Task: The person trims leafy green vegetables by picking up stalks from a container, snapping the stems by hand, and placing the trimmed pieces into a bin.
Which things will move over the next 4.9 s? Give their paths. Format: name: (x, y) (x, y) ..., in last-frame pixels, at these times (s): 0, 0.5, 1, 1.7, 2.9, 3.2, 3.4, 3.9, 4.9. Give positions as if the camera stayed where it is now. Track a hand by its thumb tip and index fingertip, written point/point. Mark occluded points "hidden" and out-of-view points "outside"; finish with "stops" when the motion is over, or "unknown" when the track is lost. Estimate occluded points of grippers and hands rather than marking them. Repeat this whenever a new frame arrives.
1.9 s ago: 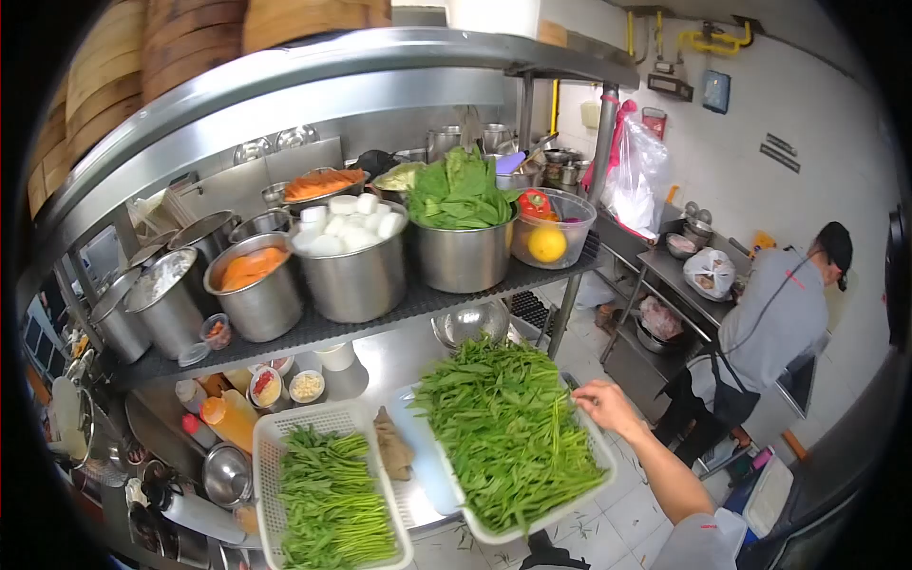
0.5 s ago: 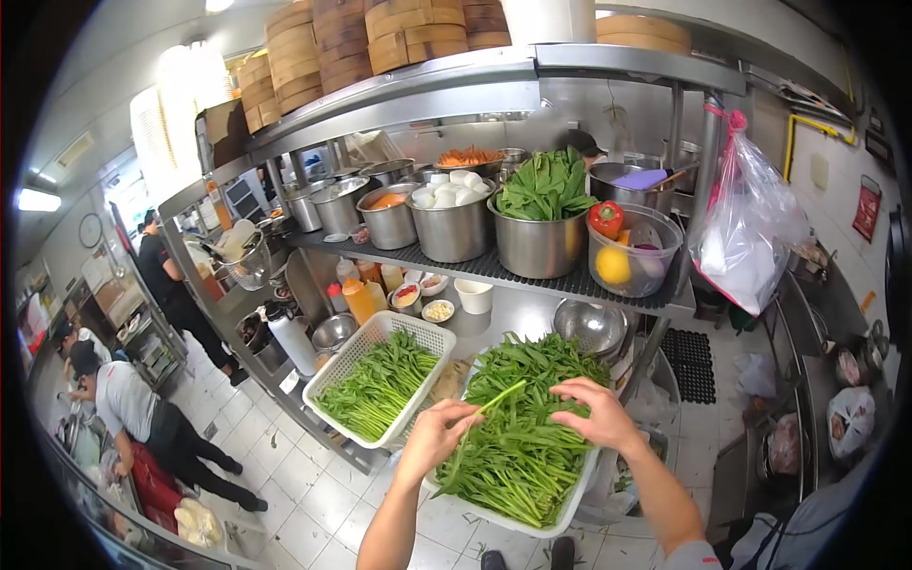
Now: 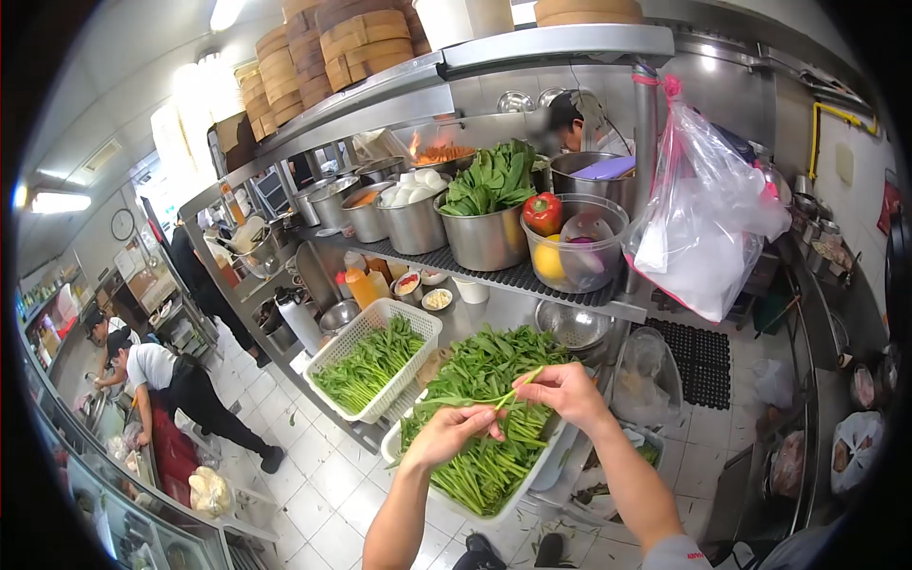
bunch of leafy green stalks: (492, 400) (526, 430) (623, 485) (623, 446) (625, 457) (621, 456) (617, 452) (664, 430) (689, 449)
leafy green stalk: hidden hidden hidden hidden hidden hidden (490, 401) (652, 420) hidden
left hand: (490, 414)/(503, 419) (534, 438)/(545, 443) (502, 457)/(503, 447) (403, 392)/(402, 384) (513, 442)/(519, 433) (498, 442)/(510, 428) (487, 413)/(489, 401) (623, 400)/(625, 396) (636, 439)/(645, 432)
right hand: (518, 389)/(514, 386) (643, 415)/(641, 406) (659, 439)/(647, 437) (632, 403)/(628, 395) (631, 421)/(624, 416) (618, 421)/(612, 415) (608, 420)/(604, 413) (660, 395)/(659, 394) (651, 441)/(655, 434)

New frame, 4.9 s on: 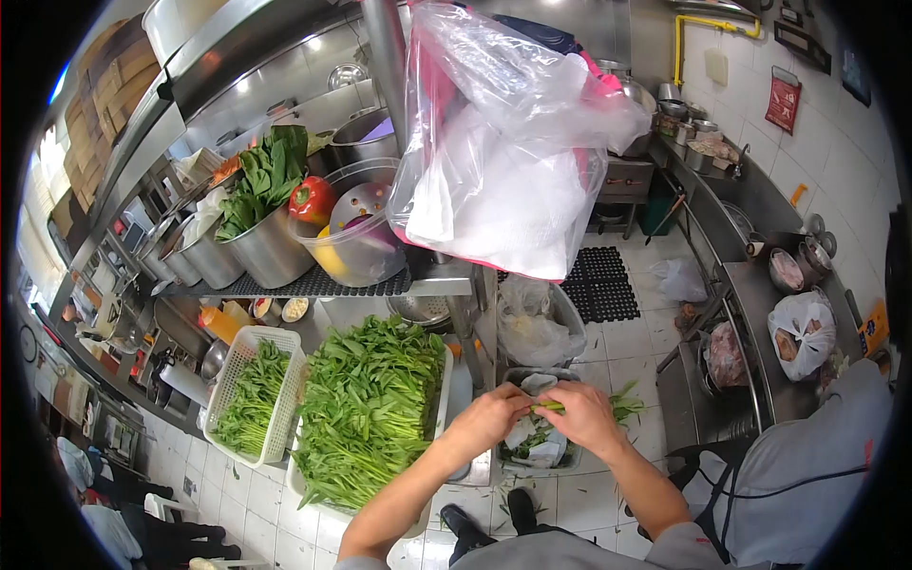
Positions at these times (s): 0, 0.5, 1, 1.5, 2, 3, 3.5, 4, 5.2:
bunch of leafy green stalks: (591, 408) (581, 431) (567, 457) (578, 446) (519, 437) (468, 437) (588, 440) (614, 448) (505, 434)
left hand: (523, 413)/(532, 402) (545, 439)/(542, 431) (547, 424)/(545, 414) (415, 475)/(417, 466) (211, 387)/(208, 372) (415, 482)/(412, 472) (544, 456)/(534, 453) (401, 481)/(407, 461) (211, 387)/(209, 377)
right hand: (541, 411)/(545, 401) (550, 441)/(551, 433) (563, 432)/(565, 429) (591, 402)/(581, 396) (499, 400)/(491, 380) (424, 476)/(424, 468) (553, 458)/(552, 452) (612, 402)/(605, 403) (472, 410)/(466, 404)

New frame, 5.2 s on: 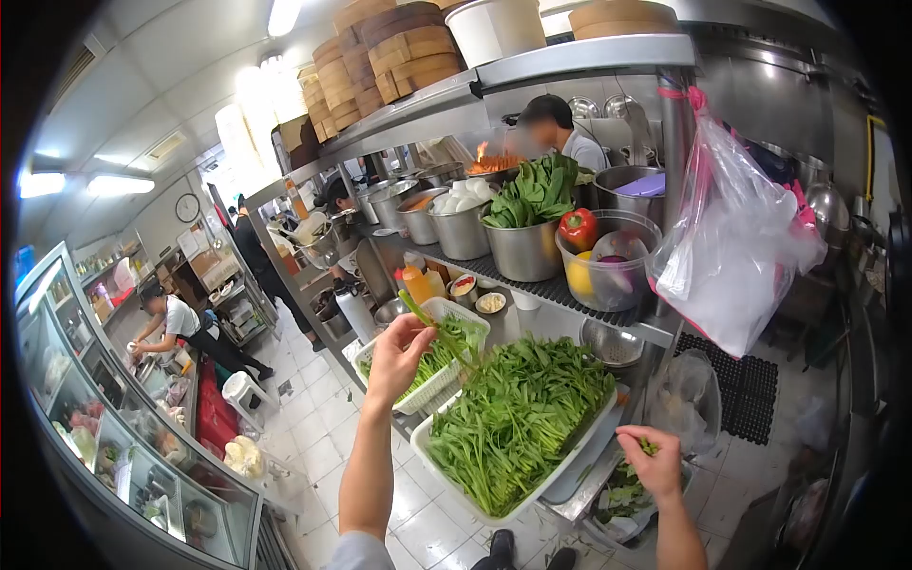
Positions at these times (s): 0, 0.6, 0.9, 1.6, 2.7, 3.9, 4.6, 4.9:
bunch of leafy green stalks: (634, 470) (626, 452) (653, 450) (689, 505) (624, 492) (631, 568) (651, 539) (639, 503)
left hand: (427, 329)/(428, 321) (557, 402)/(562, 373) (582, 446)/(601, 431) (649, 477)/(647, 474) (529, 475)/(533, 467) (634, 455)/(636, 446) (491, 442)/(502, 434) (399, 344)/(403, 333)
right hand: (622, 440)/(620, 434) (582, 422)/(583, 407) (610, 448)/(617, 434) (701, 480)/(702, 481) (659, 461)/(642, 451) (645, 537)/(641, 534) (668, 507)/(666, 505) (649, 473)/(648, 468)

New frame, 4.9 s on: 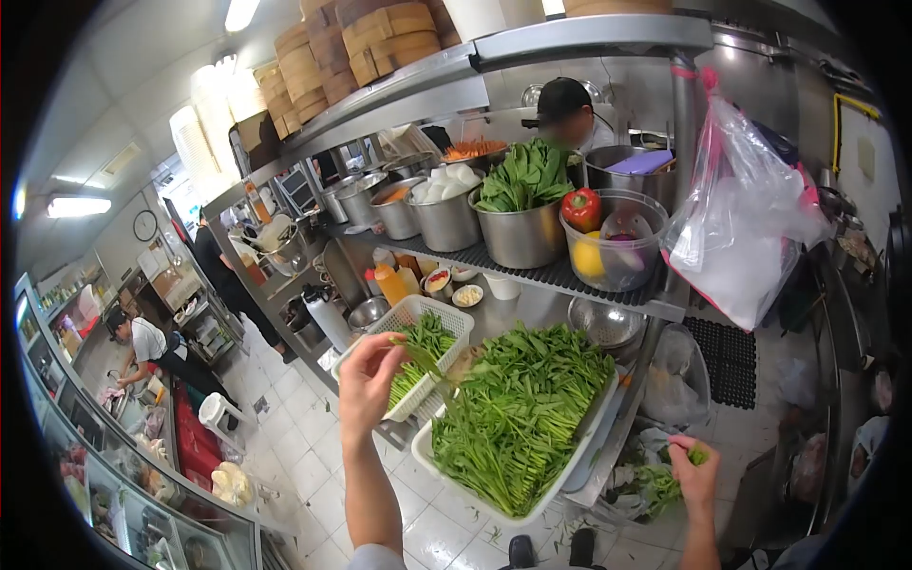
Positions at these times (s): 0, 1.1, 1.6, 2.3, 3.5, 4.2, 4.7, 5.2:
bunch of leafy green stalks: (667, 477) (673, 446) (696, 496) (710, 487) (632, 451) (610, 429) (626, 440) (679, 457)
leafy green stalk: hidden hidden hidden hidden hidden (567, 428) (592, 438) (663, 432)
left hand: (400, 351)/(403, 338) (592, 462)/(601, 443) (639, 505)/(640, 494) (646, 453)/(647, 437) (501, 472)/(514, 466) (549, 431)/(554, 420) (601, 427)/(608, 411) (661, 424)/(665, 417)
right hand: (672, 448)/(670, 443) (607, 460)/(615, 450) (647, 507)/(655, 500) (725, 465)/(727, 462) (636, 423)/(630, 418) (594, 408)/(593, 402) (608, 415)/(610, 420) (667, 429)/(666, 427)

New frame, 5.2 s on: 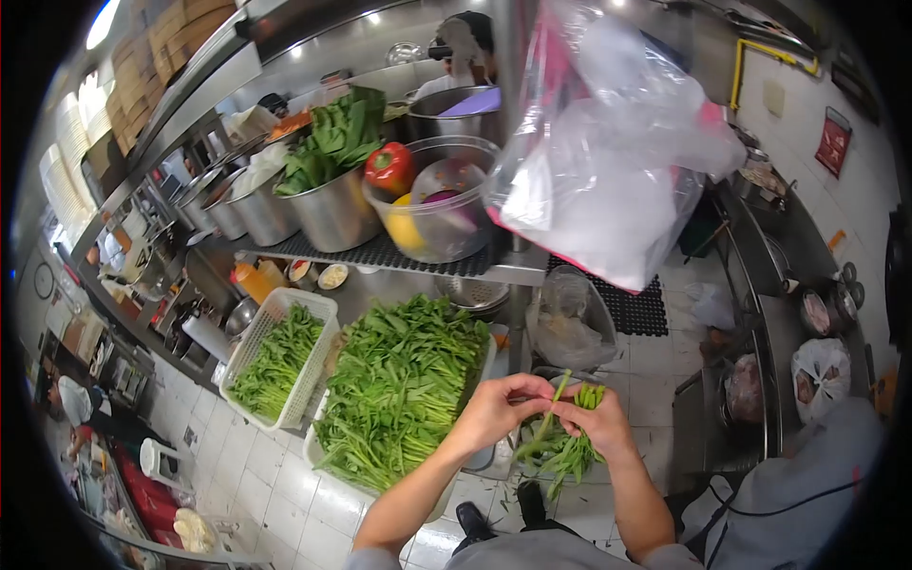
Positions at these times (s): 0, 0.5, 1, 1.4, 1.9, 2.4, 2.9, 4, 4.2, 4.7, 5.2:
bunch of leafy green stalks: (577, 435) (620, 443) (623, 451) (632, 445) (605, 438) (470, 446) (519, 450) (485, 461) (474, 436) (523, 442) (541, 447)
leafy green stalk: (550, 409) (589, 412) hidden hidden hidden hidden hidden hidden hidden hidden hidden
leafy green stalk: hidden hidden hidden hidden hidden hidden hidden (383, 394) (426, 399) (457, 404) hidden
left hand: (545, 402)/(549, 392) (562, 398)/(584, 377) (582, 457)/(577, 452) (488, 450)/(494, 434) (328, 436)/(332, 428) (415, 440)/(424, 427) (449, 435)/(460, 409) (383, 428)/(380, 413) (436, 434)/(419, 425) (470, 431)/(453, 429) (457, 431)/(482, 409)
right hand: (554, 406)/(554, 402) (595, 423)/(595, 417) (593, 463)/(595, 453) (629, 416)/(630, 418) (601, 407)/(598, 407) (432, 415)/(426, 406) (475, 432)/(480, 421) (435, 446)/(431, 438) (429, 410)/(437, 398) (474, 407)/(481, 393) (501, 427)/(500, 411)

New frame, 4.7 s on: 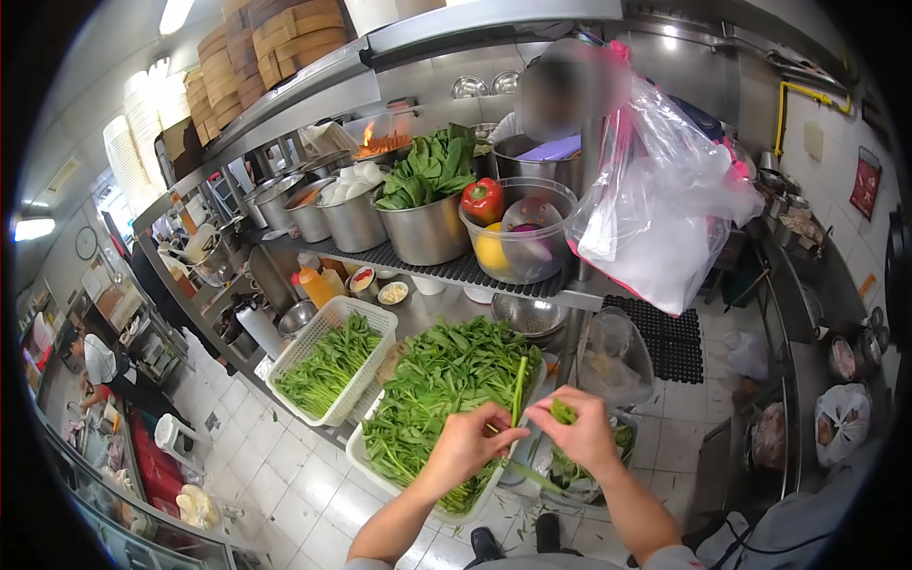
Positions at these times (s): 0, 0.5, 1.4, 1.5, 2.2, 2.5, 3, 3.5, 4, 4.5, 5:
bunch of leafy green stalks: (570, 445) (584, 451) (652, 432) (659, 424) (659, 470) (630, 445) (577, 434) (621, 431) (521, 439) (548, 442) (592, 440)
leafy green stalk: hidden hidden hidden hidden hidden hidden hidden (423, 456) (484, 410) (517, 419) hidden
left hand: (524, 433)/(508, 431) (514, 431)/(539, 411) (604, 439)/(599, 430) (617, 432)/(610, 424) (438, 484)/(440, 476) (411, 433)/(412, 428) (474, 417)/(480, 403) (401, 460)/(401, 448) (480, 433)/(478, 426) (525, 434)/(513, 423) (527, 438)/(535, 425)
right hand: (532, 410)/(539, 399) (552, 431)/(551, 419) (607, 443)/(611, 433) (616, 438)/(623, 430) (693, 426)/(685, 427) (641, 411)/(639, 410) (579, 410)/(575, 407) (608, 410)/(614, 394) (490, 414)/(493, 408) (519, 411)/(526, 405) (545, 437)/(551, 424)

